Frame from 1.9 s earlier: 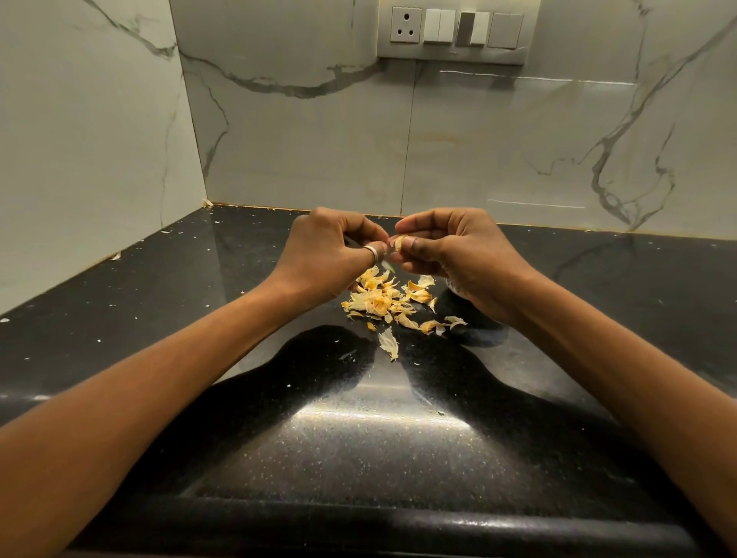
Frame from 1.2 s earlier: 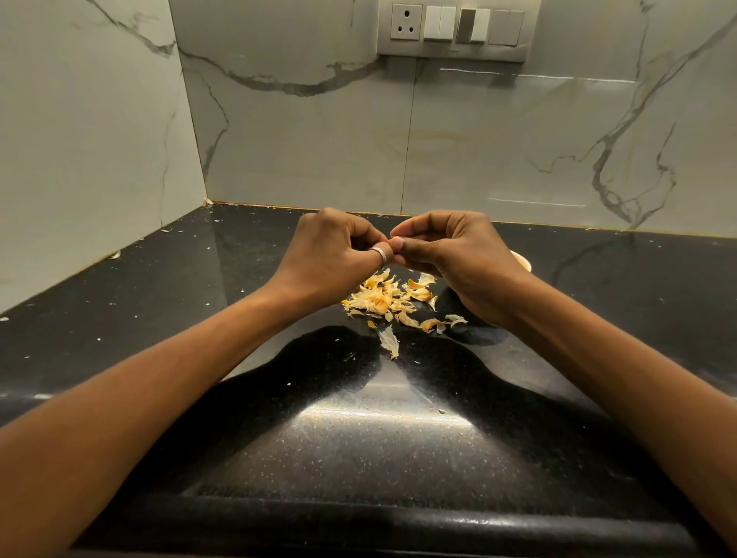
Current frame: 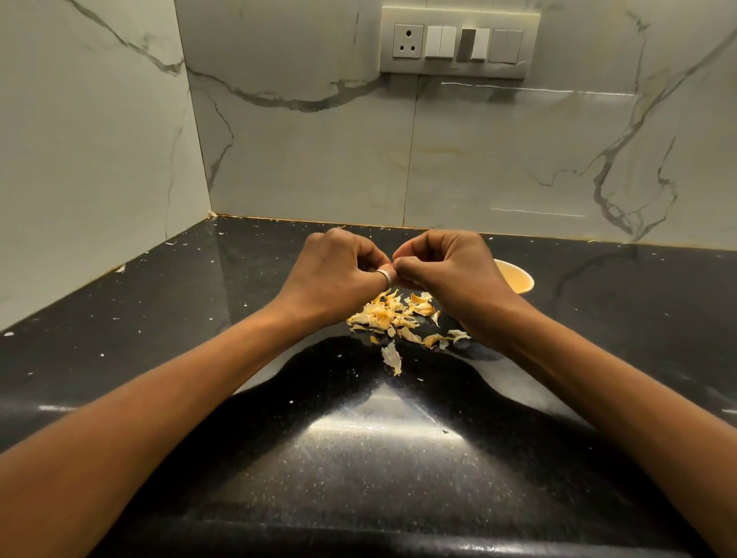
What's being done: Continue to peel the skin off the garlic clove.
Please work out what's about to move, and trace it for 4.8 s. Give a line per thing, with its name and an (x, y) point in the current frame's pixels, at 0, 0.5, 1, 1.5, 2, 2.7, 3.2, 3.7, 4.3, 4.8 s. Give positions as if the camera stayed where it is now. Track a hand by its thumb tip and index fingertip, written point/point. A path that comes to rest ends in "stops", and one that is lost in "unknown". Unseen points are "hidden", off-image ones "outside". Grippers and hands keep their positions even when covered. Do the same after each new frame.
left hand: (393, 264)/(390, 267) (389, 266)/(390, 269) (388, 267)/(390, 269) (389, 264)/(388, 269) (389, 259)/(388, 265) (385, 255)/(387, 261) (386, 258)/(384, 266) (381, 256)/(373, 267) (391, 248)/(390, 246) (393, 260)/(387, 261)
right hand: (398, 265)/(396, 261) (395, 265)/(396, 260) (396, 263)/(397, 260) (393, 264)/(393, 257) (394, 262)/(394, 254) (393, 268)/(390, 253) (391, 270)/(391, 242) (399, 258)/(400, 233) (395, 262)/(401, 234) (394, 268)/(392, 247)

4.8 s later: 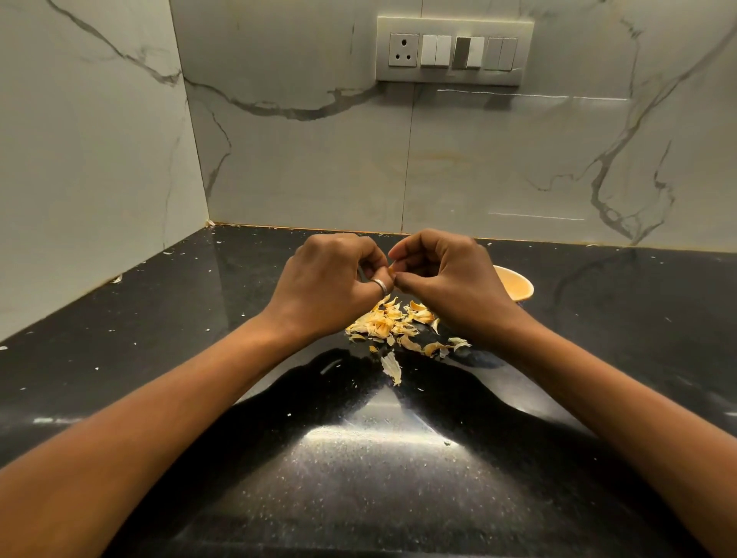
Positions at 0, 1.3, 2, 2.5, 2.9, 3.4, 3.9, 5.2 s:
left hand: (391, 268)/(386, 269) (391, 269)/(377, 275) (395, 260)/(390, 262) (387, 261)/(385, 263) (395, 259)/(386, 258) (397, 262)/(387, 258) (397, 262)/(386, 264) (392, 258)/(375, 255)
right hand: (393, 276)/(390, 255) (405, 268)/(397, 257) (409, 263)/(403, 251) (400, 270)/(394, 251) stops

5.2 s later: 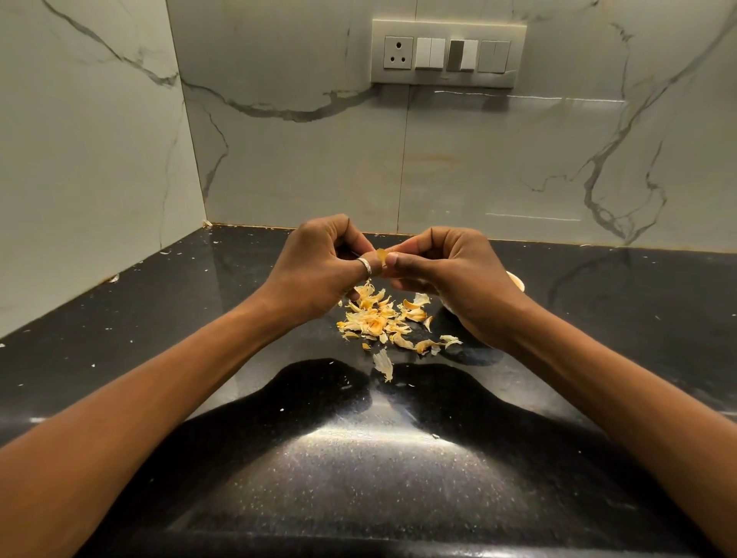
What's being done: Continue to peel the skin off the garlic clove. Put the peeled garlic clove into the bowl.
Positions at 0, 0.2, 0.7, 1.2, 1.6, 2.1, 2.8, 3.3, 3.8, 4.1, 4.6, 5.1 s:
small garlic clove: (381, 255) (381, 255) (401, 248) hidden hidden hidden hidden hidden hidden hidden hidden hidden
garlic clove with papery skin: hidden hidden hidden hidden hidden hidden hidden hidden (406, 276) (399, 261) (388, 255) (387, 257)
left hand: (384, 257)/(368, 254) (382, 256)/(367, 254) (375, 258)/(376, 256) (385, 263)/(388, 258) (382, 268)/(390, 260) (369, 275)/(385, 253) (376, 281)/(378, 256) (380, 278)/(378, 267) (376, 275)/(379, 266) (399, 282)/(388, 257) (384, 263)/(381, 255) (380, 264)/(379, 260)
right hand: (394, 264)/(394, 258) (395, 258)/(398, 255) (412, 242)/(402, 239) (428, 237)/(427, 243) (457, 269)/(448, 265) (436, 262)/(434, 252) (404, 299)/(384, 290) (402, 296)/(392, 298) (408, 266)/(394, 263) (401, 254)/(396, 244) (394, 266)/(391, 246) (393, 267)/(388, 244)

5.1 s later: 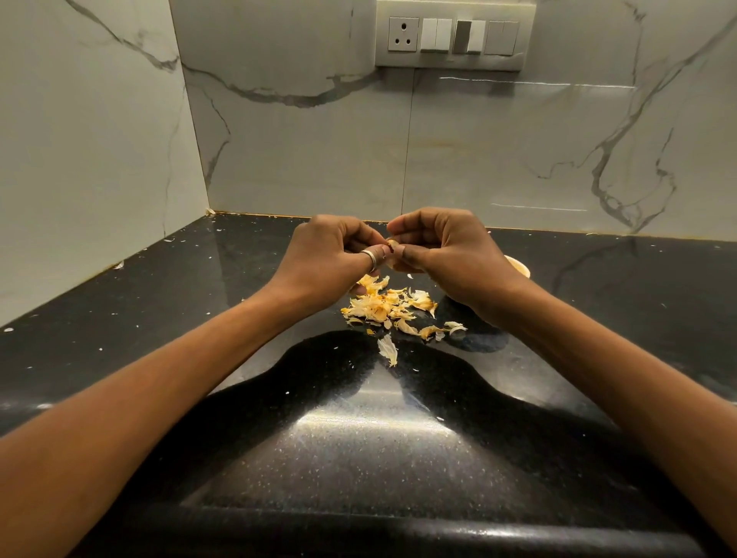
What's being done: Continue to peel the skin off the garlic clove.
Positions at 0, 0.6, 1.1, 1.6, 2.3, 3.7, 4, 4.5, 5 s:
garlic clove with papery skin: (391, 243) (391, 243) (391, 251) (392, 256) (386, 254) (392, 258) (394, 254) stops
left hand: (385, 250)/(383, 246) (390, 249)/(383, 226) (390, 248)/(388, 239) (394, 253)/(386, 253) (382, 246)/(373, 248) (389, 257)/(388, 250) (392, 253)/(391, 246) (390, 250)/(384, 251) (393, 265)/(392, 253)
right hand: (398, 253)/(392, 230) (396, 252)/(389, 231) (391, 263)/(381, 247) (391, 268)/(384, 269) (383, 283)/(388, 248) (389, 266)/(391, 259) (393, 261)/(392, 257) (396, 261)/(390, 262) (400, 253)/(394, 250)

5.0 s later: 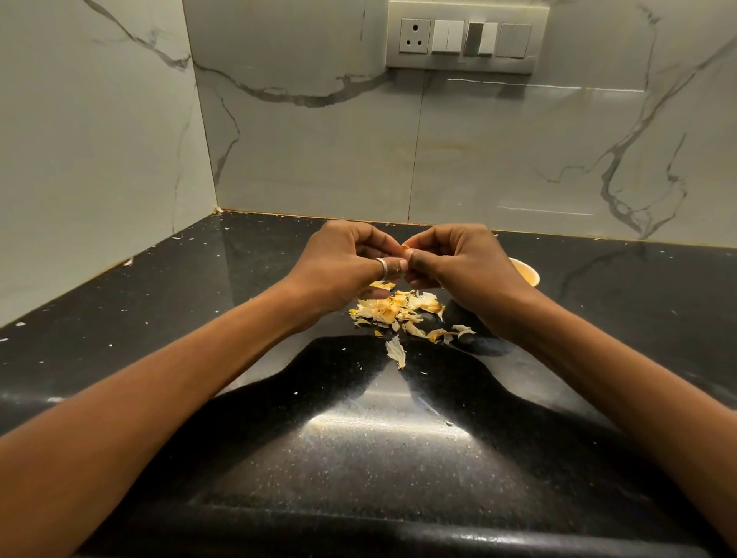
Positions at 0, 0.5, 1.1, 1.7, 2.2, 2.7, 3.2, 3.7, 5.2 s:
garlic clove with papery skin: (405, 251) (396, 247) (398, 264) hidden hidden hidden hidden hidden (411, 247)
left hand: (402, 267)/(401, 255) (396, 258)/(392, 248) (393, 268)/(396, 265) (391, 274)/(398, 270) (393, 274)/(402, 266) (387, 272)/(403, 265) (383, 275)/(404, 268) (388, 282)/(403, 270) (404, 261)/(403, 244)
right hand: (410, 255)/(404, 251) (404, 250)/(395, 248) (401, 253)/(400, 256) (399, 260)/(401, 267) (396, 265)/(401, 274) (397, 270)/(418, 285) (401, 269)/(426, 296) (398, 264)/(416, 296) (416, 244)/(411, 259)

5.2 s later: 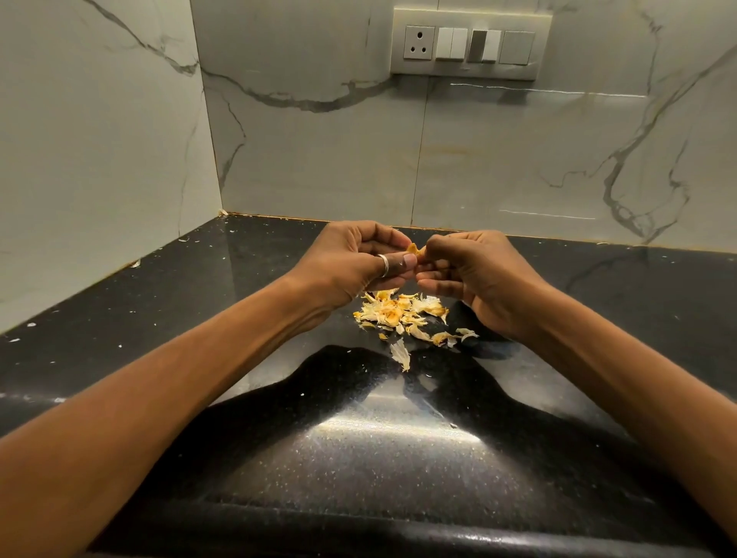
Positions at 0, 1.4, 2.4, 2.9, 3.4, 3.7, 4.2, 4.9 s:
left hand: (408, 265)/(408, 248) (396, 259)/(404, 246) (404, 272)/(401, 259) (405, 260)/(408, 255) (416, 254)/(408, 255) (413, 256)/(402, 260) (403, 257)/(397, 262) (407, 249)/(397, 257)
right hand: (420, 249)/(416, 263) (420, 249)/(404, 239) (427, 248)/(424, 242) (421, 256)/(416, 254) (418, 262)/(413, 248) (414, 265)/(411, 251) (415, 266)/(408, 250) (416, 258)/(408, 247)

